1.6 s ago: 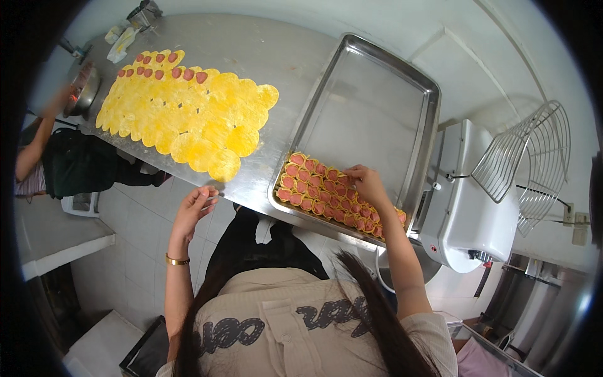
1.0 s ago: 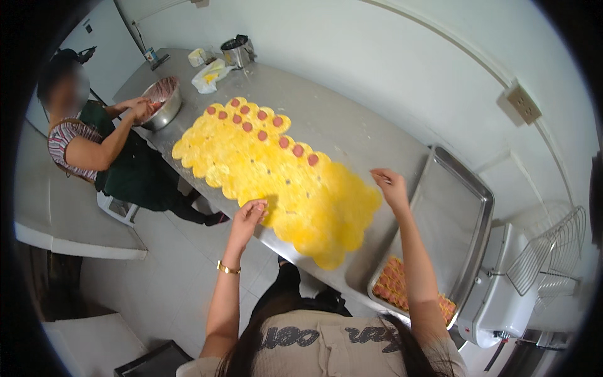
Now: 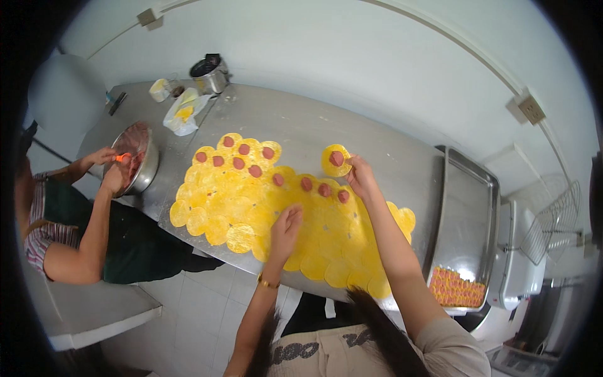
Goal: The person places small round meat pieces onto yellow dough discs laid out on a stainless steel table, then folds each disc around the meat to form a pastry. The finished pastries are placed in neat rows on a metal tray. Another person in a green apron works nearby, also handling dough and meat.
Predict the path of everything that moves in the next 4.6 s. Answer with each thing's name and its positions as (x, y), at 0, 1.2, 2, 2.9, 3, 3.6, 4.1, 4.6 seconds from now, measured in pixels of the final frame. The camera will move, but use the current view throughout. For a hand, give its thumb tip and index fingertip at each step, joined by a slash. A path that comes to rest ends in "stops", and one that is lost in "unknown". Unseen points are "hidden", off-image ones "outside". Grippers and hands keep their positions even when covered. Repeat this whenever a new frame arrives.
yellow dough disc with meat filling: (336, 159) (403, 294) (400, 299) (397, 303) (397, 303) (397, 298) stops
left hand: (299, 214)/(300, 207) (386, 289)/(384, 282) (383, 296)/(382, 292) (381, 303)/(381, 294) (382, 302)/(382, 293) (382, 299)/(383, 289) stops
right hand: (347, 160)/(342, 155) (396, 290)/(396, 283) (390, 298)/(393, 286) (393, 299)/(391, 293) (393, 299)/(391, 293) (392, 297)/(392, 286) stops

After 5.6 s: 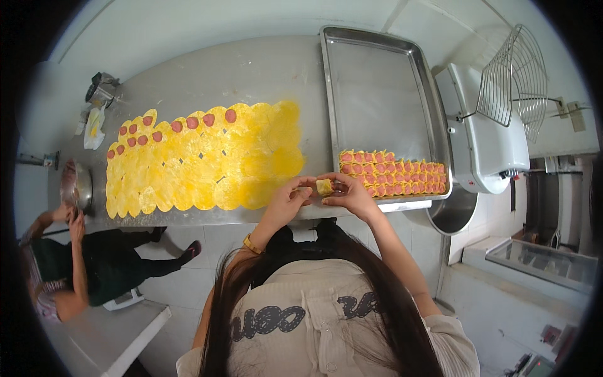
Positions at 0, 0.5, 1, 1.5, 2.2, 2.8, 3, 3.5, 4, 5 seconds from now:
yellow dough disc with meat filling: (325, 187) (407, 145) (398, 151) (401, 154) stops
left hand: (309, 188)/(312, 180) (292, 207)/(293, 199) (283, 223)/(282, 215) (291, 219)/(289, 213) (295, 221)/(293, 214) (296, 225)/(292, 217) (294, 227)/(290, 219) (285, 238)/(281, 230) (262, 239)/(259, 231) (137, 163)/(137, 161)
right hand: (324, 200)/(319, 180) (394, 148)/(390, 137) (388, 153)/(381, 144) (390, 154)/(383, 149) (392, 158)/(381, 151) (396, 154)/(385, 148) (397, 154)/(385, 151) (396, 155)/(385, 151) (395, 153)/(386, 150) (174, 113)/(175, 108)

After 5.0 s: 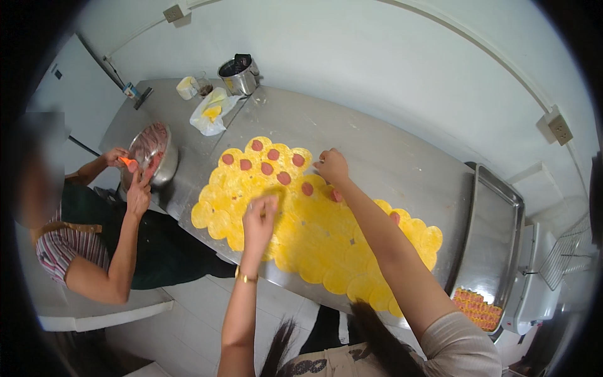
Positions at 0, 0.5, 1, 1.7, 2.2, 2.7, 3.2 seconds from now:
yellow dough disc with meat filling: (299, 160) (327, 152) (411, 284) (419, 321) (426, 322) (436, 321) (436, 322)
left hand: (274, 203)/(273, 200) (280, 255)/(281, 248) (389, 269)/(393, 264) (403, 306)/(403, 300) (407, 311)/(410, 302) (416, 307)/(413, 304) (414, 313)/(415, 305)
right hand: (319, 163)/(322, 159) (338, 149)/(336, 148) (417, 274)/(413, 264) (416, 317)/(417, 309) (418, 318)/(421, 311) (428, 313)/(429, 306) (423, 317)/(428, 307)

